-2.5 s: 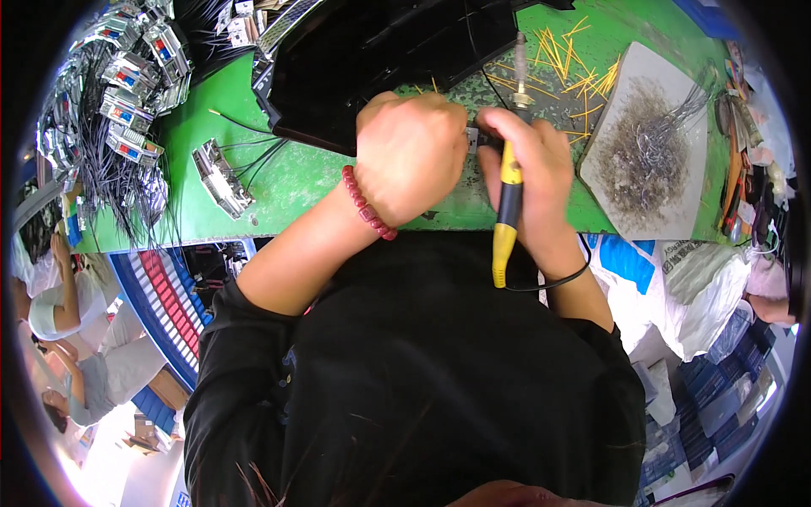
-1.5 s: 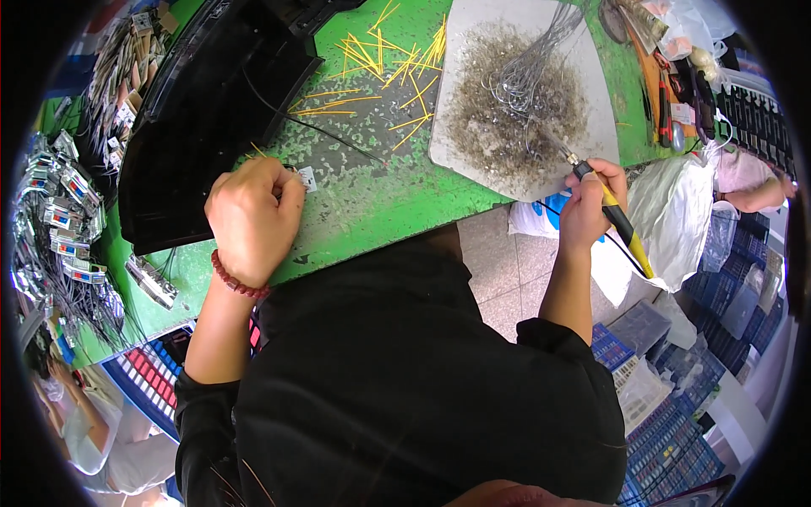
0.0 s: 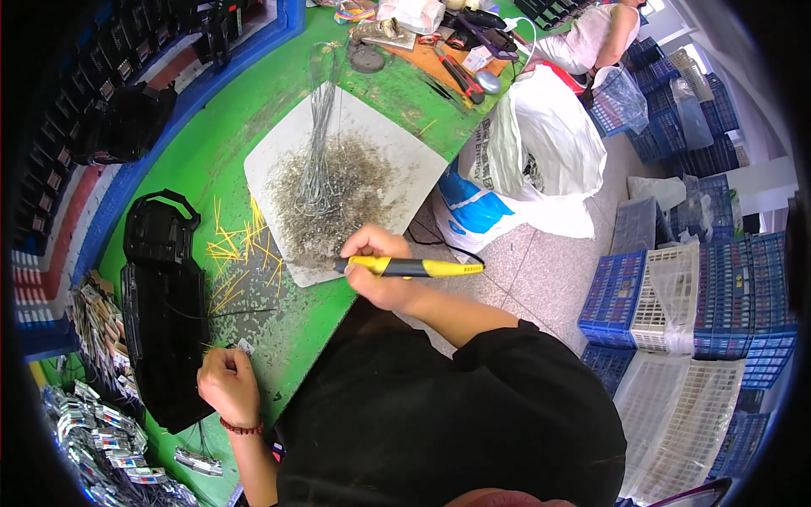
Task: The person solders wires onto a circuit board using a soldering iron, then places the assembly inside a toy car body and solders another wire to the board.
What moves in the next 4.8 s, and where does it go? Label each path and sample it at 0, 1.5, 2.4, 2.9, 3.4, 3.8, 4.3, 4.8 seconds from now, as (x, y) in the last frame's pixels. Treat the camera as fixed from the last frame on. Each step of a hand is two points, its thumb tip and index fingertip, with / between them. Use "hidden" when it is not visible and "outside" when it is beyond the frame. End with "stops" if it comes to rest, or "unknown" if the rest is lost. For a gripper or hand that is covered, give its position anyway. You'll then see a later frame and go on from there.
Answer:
yellow and black soldering iron: (384, 266) (339, 298) (342, 295) (320, 305) (316, 310) (315, 309) stops
right hand: (344, 268)/(346, 256) (308, 302)/(314, 292) (320, 303)/(319, 284) (306, 325)/(307, 299) (302, 324)/(299, 305) (298, 321)/(295, 305) (295, 318)/(294, 301) (298, 312)/(294, 298)

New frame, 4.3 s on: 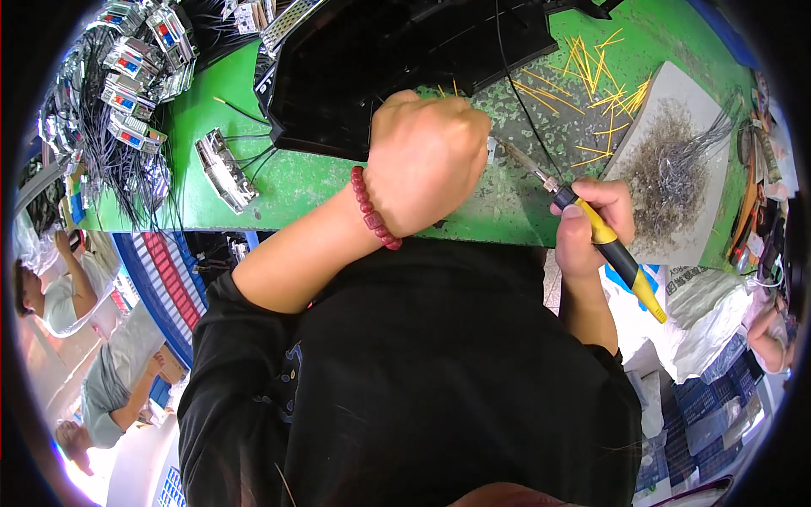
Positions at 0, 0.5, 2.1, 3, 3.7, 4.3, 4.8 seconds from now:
yellow and black soldering iron: (592, 222) (590, 221) (550, 211) (526, 204) (613, 221) (587, 232) (577, 225)
right hand: (563, 205)/(574, 189) (568, 203)/(576, 186) (519, 181)/(521, 169) (503, 186)/(497, 177) (617, 238)/(599, 151) (559, 212)/(567, 195) (546, 202)/(558, 191)

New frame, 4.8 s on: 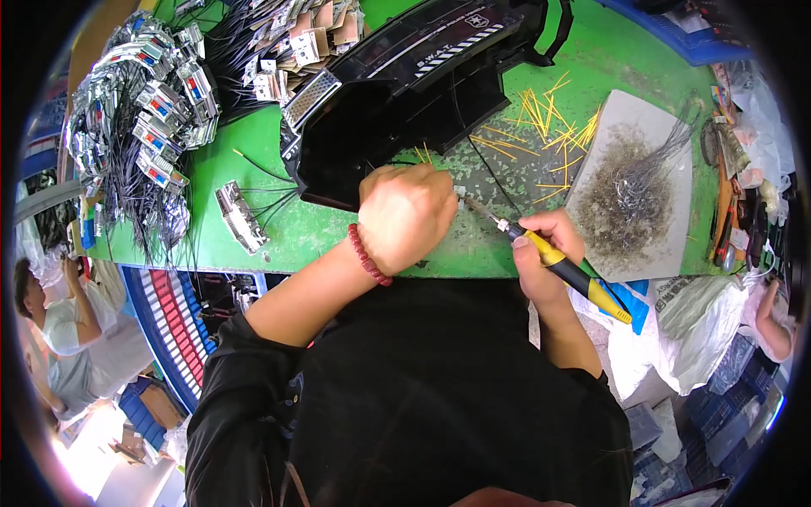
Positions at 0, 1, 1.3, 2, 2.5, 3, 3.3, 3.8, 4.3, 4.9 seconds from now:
yellow and black soldering iron: (544, 251) (537, 248) (522, 223) (572, 233) (548, 244) (552, 241) (556, 236) (551, 248) (542, 237) (534, 247)
left hand: (449, 191)/(434, 199) (440, 194)/(437, 190) (449, 198)/(445, 190) (454, 189)/(450, 188) (470, 220)/(472, 211) (473, 228)/(466, 224) (481, 231)/(477, 229) (480, 237)/(475, 233) (470, 229)/(462, 226) (470, 242)/(461, 237)
right hand: (513, 235)/(524, 225) (505, 215)/(511, 196) (478, 196)/(494, 176) (532, 205)/(551, 182) (491, 228)/(520, 194) (488, 235)/(534, 192) (492, 242)/(543, 191) (488, 234)/(528, 211) (482, 237)/(506, 195) (478, 242)/(499, 208)

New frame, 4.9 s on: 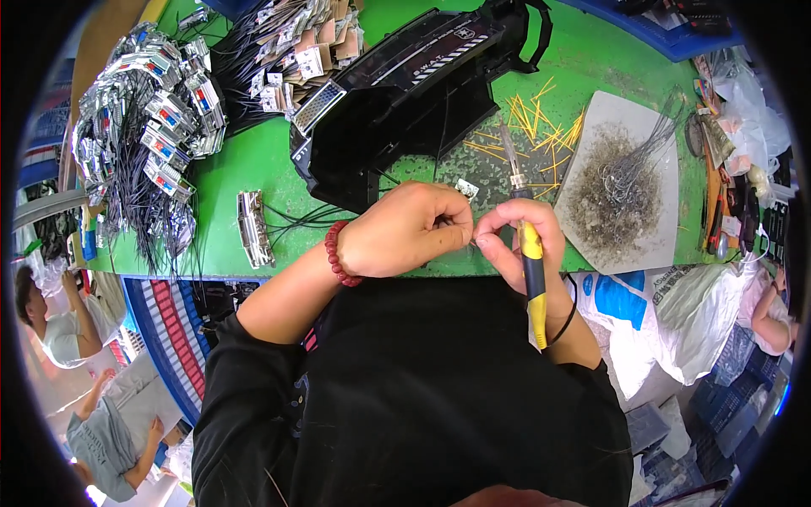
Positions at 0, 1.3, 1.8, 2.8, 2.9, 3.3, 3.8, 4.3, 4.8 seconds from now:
yellow and black soldering iron: (530, 241) (551, 263) (558, 259) (554, 243) (551, 246) (502, 219) (550, 227) (586, 222) (672, 202)
black toy car body: (403, 101) (403, 101) (403, 101) (403, 101) (403, 101) (403, 101) (395, 74) (418, 82) (463, 90)
small white circuit board: (466, 189) (466, 189) (466, 189) (466, 189) (466, 189) (465, 205) (456, 209) (481, 212) (628, 159)
chrome toy bumper with black wires: (255, 228) (255, 228) (255, 228) (255, 228) (255, 228) (255, 228) (264, 224) (276, 219) (256, 146)
left hand: (469, 239)/(460, 236) (456, 194)/(449, 193) (456, 196)/(451, 194) (457, 193)/(450, 192) (457, 195)/(450, 192) (459, 195)/(455, 190) (430, 197)/(456, 160) (467, 197)/(464, 184) (398, 162)/(430, 143)
right hand: (476, 240)/(495, 206) (523, 249)/(535, 238) (535, 246)/(545, 237) (533, 232)/(544, 206) (524, 227)/(532, 198) (483, 210)/(476, 196) (471, 205)/(512, 180) (502, 190)/(575, 135) (627, 162)/(671, 146)

